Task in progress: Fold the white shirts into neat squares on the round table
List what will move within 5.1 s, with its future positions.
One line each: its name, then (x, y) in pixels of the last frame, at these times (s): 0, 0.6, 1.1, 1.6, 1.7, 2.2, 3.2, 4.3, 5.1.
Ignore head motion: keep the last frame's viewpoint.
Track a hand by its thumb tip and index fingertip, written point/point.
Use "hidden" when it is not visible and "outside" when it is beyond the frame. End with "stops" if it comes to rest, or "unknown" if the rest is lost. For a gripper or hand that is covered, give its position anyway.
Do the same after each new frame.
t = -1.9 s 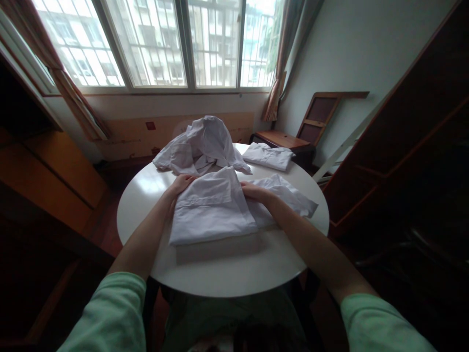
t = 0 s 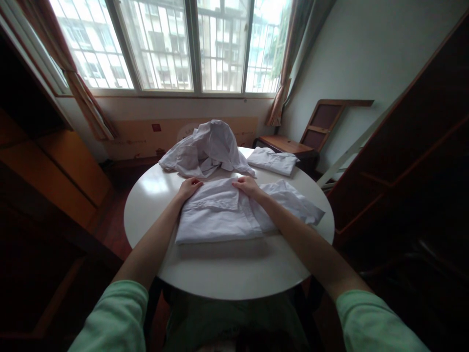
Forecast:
white collared shirt: (240, 208) (241, 209) (242, 211) (242, 210) (243, 209) (244, 211) (244, 210) (247, 218) (247, 218)
left hand: (203, 183)/(201, 185) (198, 180)/(198, 183) (229, 196)/(227, 187) (228, 196)/(226, 187) (228, 195)/(228, 185) (267, 214)/(254, 214) (251, 195)/(249, 188) (215, 190)/(205, 196) (212, 190)/(201, 198)
right hand: (233, 180)/(237, 187) (231, 195)/(242, 196) (237, 195)/(237, 197) (263, 186)/(263, 183) (270, 187)/(272, 182) (289, 190)/(297, 197) (286, 190)/(293, 198) (291, 192)/(297, 189) (292, 192)/(297, 190)

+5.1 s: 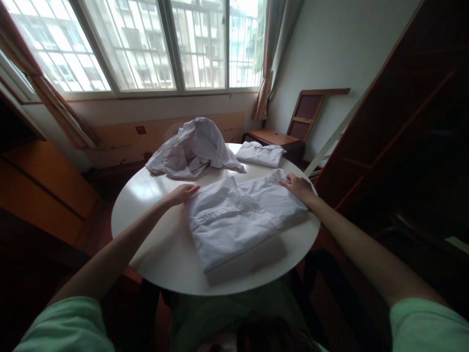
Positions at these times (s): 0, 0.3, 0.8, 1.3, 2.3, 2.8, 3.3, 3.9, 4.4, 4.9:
left hand: (201, 189)/(192, 198) (203, 197)/(199, 204) (211, 210)/(208, 203) (206, 251)/(210, 254) (199, 245)/(202, 247) (241, 225)/(248, 226) (244, 225)/(243, 222) (264, 217)/(256, 214) (257, 200)/(252, 194) (246, 203)/(236, 185)
right hand: (280, 182)/(285, 180) (280, 182)/(286, 180) (280, 182)/(286, 180) (281, 182)/(287, 180) (281, 182)/(287, 180) (281, 182)/(286, 180) (281, 182)/(286, 180) (281, 182)/(286, 180) (282, 181)/(288, 180) (280, 188)/(288, 191)

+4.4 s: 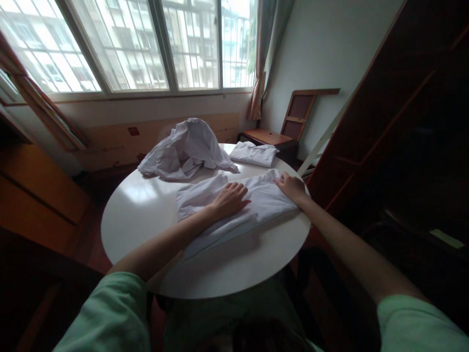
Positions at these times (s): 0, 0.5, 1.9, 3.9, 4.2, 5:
white collared shirt: (233, 208) (235, 208) (232, 212) (212, 223) (213, 221) (213, 216)
left hand: (250, 199)/(245, 193) (239, 203)/(230, 184) (193, 184)/(191, 189) (193, 227)/(198, 220) (176, 262)/(186, 231) (189, 248)/(188, 248)
right hand: (275, 180)/(281, 178) (273, 186)/(281, 189) (235, 201)/(240, 203) (188, 185)/(194, 198) (207, 190)/(205, 181) (246, 225)/(250, 226)

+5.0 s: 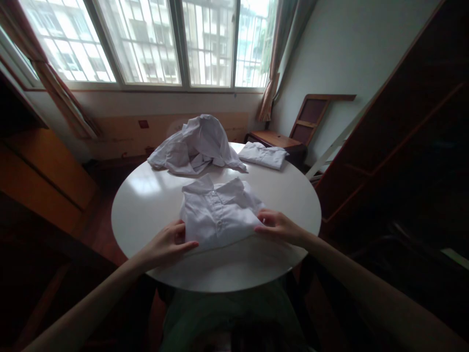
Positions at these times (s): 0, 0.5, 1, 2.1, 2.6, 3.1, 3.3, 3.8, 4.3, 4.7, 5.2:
white collared shirt: (222, 213) (221, 208) (220, 209) (216, 203) (216, 203) (218, 205) (219, 205) (218, 205) (218, 207) (219, 205) (221, 199)
left hand: (197, 242)/(195, 242) (198, 228)/(192, 226) (205, 191)/(209, 194) (194, 180)/(192, 175) (197, 184)/(201, 186) (210, 197)/(220, 193) (206, 188)/(211, 181) (198, 178)/(197, 174) (195, 180)/(192, 180) (198, 180)/(188, 185) (197, 174)/(191, 168)
right hand: (255, 225)/(258, 227) (250, 224)/(254, 215) (235, 180)/(231, 186) (238, 184)/(240, 183) (239, 186)/(244, 172) (240, 187)/(241, 172) (241, 182)/(242, 176) (238, 184)/(236, 180) (238, 182)/(238, 185) (237, 182)/(245, 181) (241, 182)/(242, 176)

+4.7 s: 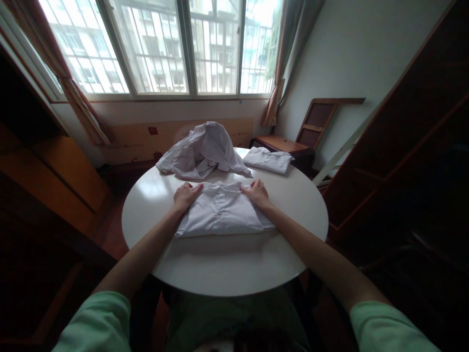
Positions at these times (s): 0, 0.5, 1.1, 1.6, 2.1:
white collared shirt: (223, 209) (225, 204) (229, 198) (226, 204) (233, 195)
left hand: (202, 185)/(193, 189) (201, 179)/(196, 173) (203, 180)/(205, 183) (207, 187)/(204, 189) (217, 200)/(214, 187)
right hand: (240, 187)/(249, 185) (244, 187)/(245, 181) (255, 179)/(251, 176) (244, 197)/(242, 188) (251, 186)/(251, 184)

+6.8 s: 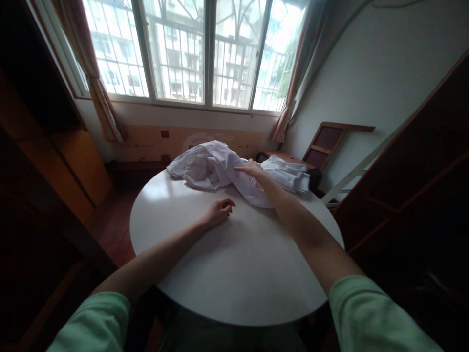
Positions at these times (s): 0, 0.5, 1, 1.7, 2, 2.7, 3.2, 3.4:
white shirt: (231, 170) (233, 182) (236, 195) (232, 211) (238, 214) (248, 213) (239, 216) (240, 216)
left hand: (230, 208)/(235, 208) (214, 195)/(215, 192) (201, 186)/(197, 183) (188, 188)/(186, 181) (207, 189)/(209, 175) (243, 214)/(242, 197) (219, 194)/(218, 198) (217, 187)/(212, 195)

